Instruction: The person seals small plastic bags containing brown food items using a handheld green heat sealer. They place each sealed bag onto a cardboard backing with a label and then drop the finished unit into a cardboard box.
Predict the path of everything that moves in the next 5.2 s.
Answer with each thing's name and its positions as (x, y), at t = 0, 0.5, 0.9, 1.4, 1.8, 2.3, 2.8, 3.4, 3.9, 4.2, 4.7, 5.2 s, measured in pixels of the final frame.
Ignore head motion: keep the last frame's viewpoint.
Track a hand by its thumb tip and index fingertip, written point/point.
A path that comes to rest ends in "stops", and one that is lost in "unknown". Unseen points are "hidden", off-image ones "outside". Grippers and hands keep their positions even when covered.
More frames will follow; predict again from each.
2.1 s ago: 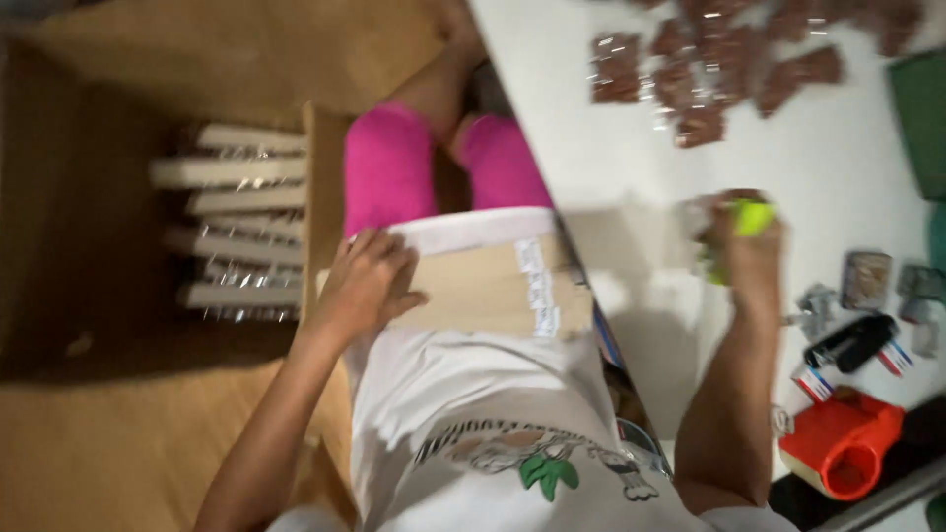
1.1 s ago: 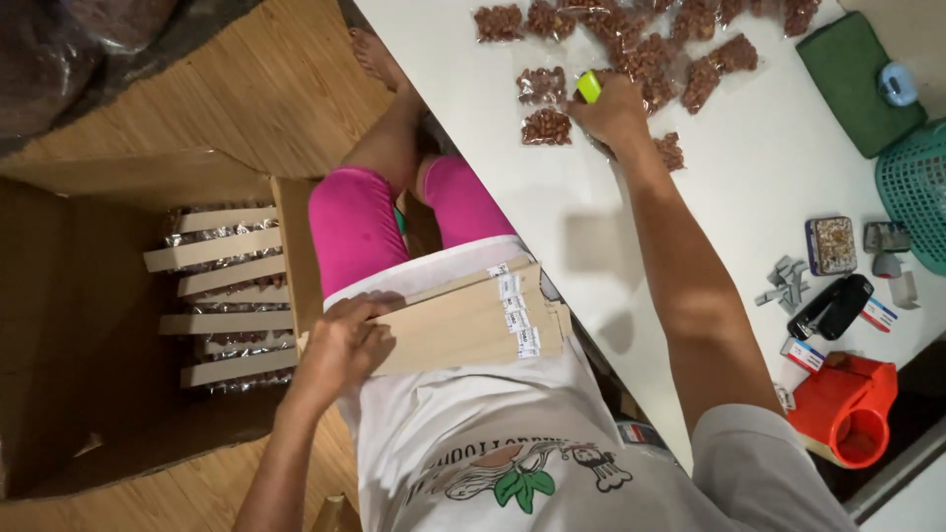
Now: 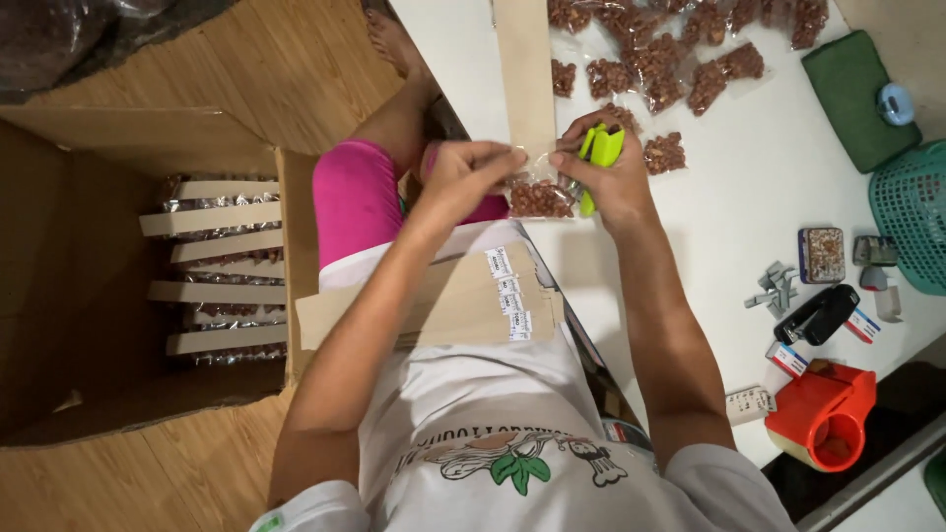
lime green stapler: (597, 160) (624, 145) (615, 126) (676, 123) (661, 173) (621, 174) (634, 130) (650, 117) (632, 178) (686, 163) (627, 131) (635, 122)
labeled cardboard strip: (526, 66) (563, 70) (609, 76) (556, 79) (512, 71) (557, 67) (620, 81) (504, 70) (513, 68) (530, 66) (568, 65) (625, 76)
small bag of brown nuts: (540, 197) (546, 190) (567, 185) (549, 195) (543, 187) hidden hidden hidden hidden hidden (566, 212) (571, 218)
small bag of brown nuts: (664, 152) (664, 152) (664, 152) (625, 172) (606, 182) (565, 181) (593, 194) (548, 178) (549, 185) (554, 188) (572, 198) (577, 201)
small bag of brown nuts: (618, 120) (618, 120) (618, 120) (618, 120) (618, 120) (618, 120) (618, 120) (618, 120) (624, 140) (634, 157) (573, 175) (600, 185)
left hand: (529, 151)/(526, 148) (538, 157)/(541, 157) (559, 164)/(567, 169) (544, 176)/(541, 157) (523, 165)/(528, 152) (549, 146)/(555, 144) (581, 169)/(587, 163) (519, 147)/(508, 131) (517, 146)/(520, 138) (528, 149)/(528, 140) (556, 145)/(557, 161) (585, 158)/(593, 164)
right hand: (549, 156)/(569, 135) (618, 108)/(602, 112) (655, 50)/(610, 44) (651, 106)/(661, 115) (617, 186)/(626, 173) (580, 168)/(591, 166) (668, 58)/(640, 92) (622, 125)/(667, 97) (622, 177)/(644, 155) (651, 175)/(659, 153) (582, 142)/(598, 126) (677, 53)/(643, 55)

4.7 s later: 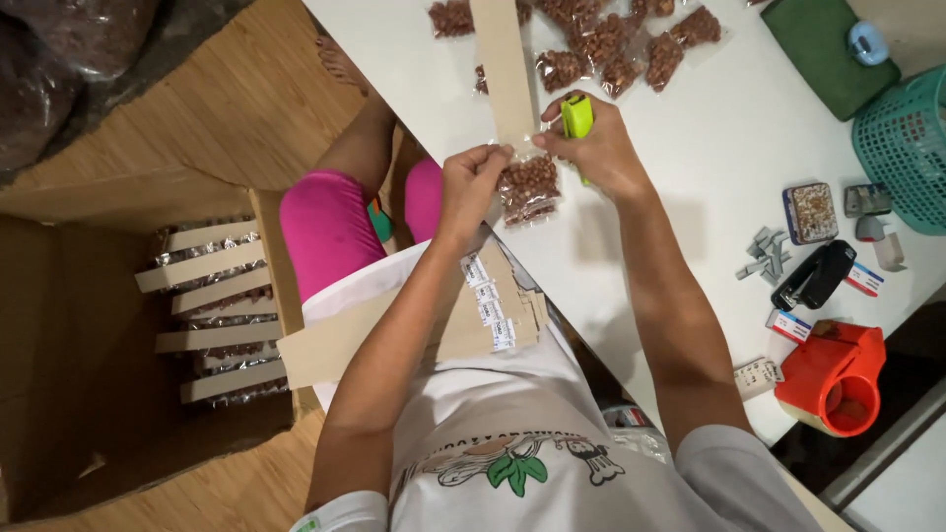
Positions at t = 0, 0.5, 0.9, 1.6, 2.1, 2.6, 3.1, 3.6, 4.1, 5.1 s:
lime green stapler: (576, 124) (578, 116) (612, 60) (586, 127) (582, 101) (565, 91) (637, 124) (582, 122) (580, 73) (642, 129)
labeled cardboard strip: (504, 68) (561, 71) (505, 77) (512, 68) (535, 68) (513, 84) (481, 91) (503, 85) (545, 75) (501, 98)
small bag of brown nuts: (529, 214) (536, 219) (542, 222) (541, 225) (545, 226) (551, 236) (549, 240) (548, 238) (553, 239) (553, 256)
small bag of brown nuts: (529, 201) (535, 203) (540, 205) (537, 208) (546, 209) (550, 220) (543, 224) (544, 222) (553, 224) (548, 239)
small bag of brown nuts: (528, 177) (553, 185) (537, 179) (534, 193) (545, 195) (548, 202) (536, 209) (540, 207) (552, 208) (543, 224)
small bag of brown nuts: (560, 69) (560, 69) (560, 69) (530, 167) (546, 173) (544, 181) (524, 182) (535, 194) (550, 196) (539, 209)
small bag of brown nuts: (664, 61) (664, 61) (664, 61) (664, 61) (634, 91) (610, 115) (591, 134) (529, 164) (552, 164) (534, 194)
small bag of brown nuts: hidden hidden hidden (643, 37) (643, 37) (643, 37) (643, 37) (643, 37) (643, 37) (587, 169)
left hand: (507, 150)/(512, 165) (535, 160)/(547, 163) (514, 152)/(515, 171) (509, 144)/(515, 135) (525, 146)/(534, 147) (516, 156)/(524, 151) (489, 145)/(489, 139) (504, 133)/(515, 148) (531, 141)/(542, 142) (502, 145)/(506, 139)
right hand: (533, 141)/(548, 123) (603, 42)/(576, 46) (585, 56)/(605, 48) (548, 125)/(554, 119) (602, 37)/(575, 71) (558, 44)/(553, 72) (599, 139)/(610, 127) (559, 109)/(561, 121) (575, 21)/(557, 51) (598, 164)/(604, 118)

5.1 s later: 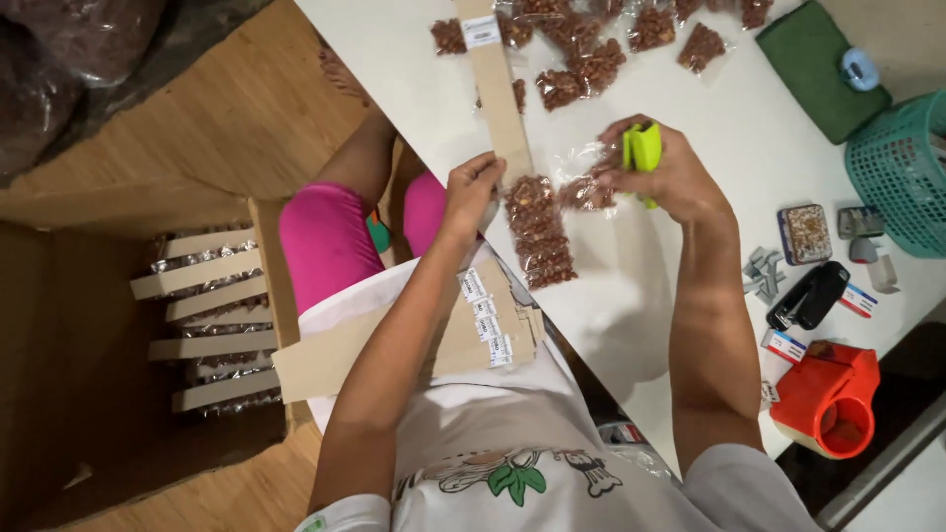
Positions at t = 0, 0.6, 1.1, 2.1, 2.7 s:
lime green stapler: (641, 154) (604, 121) (591, 95) (578, 165) (596, 89)
labeled cardboard strip: (503, 118) (535, 115) (554, 113) (511, 120) (556, 116)
small bag of brown nuts: (547, 259) (550, 264) (556, 265) (556, 272) (561, 274)
small bag of brown nuts: (542, 244) (547, 247) (554, 249) (551, 256) (559, 258)
small bag of brown nuts: (538, 228) (546, 231) (554, 233) (547, 240) (557, 242)
small bag of brown nuts: (534, 214) (545, 215) (555, 216) (542, 223) (557, 225)
small bag of brown nuts: (587, 191) (546, 181) (553, 190) (537, 207) (554, 209)
small bag of brown nuts: hidden hidden hidden (529, 178) (554, 183)
left hand: (502, 165)/(506, 158) (526, 155)/(533, 156) (542, 160)/(549, 160) (506, 149)/(515, 153) (544, 153)/(551, 141)
right hand: (598, 187)/(604, 141) (594, 100)/(584, 103) (587, 54)/(557, 75) (541, 177)/(555, 174) (593, 38)/(573, 78)

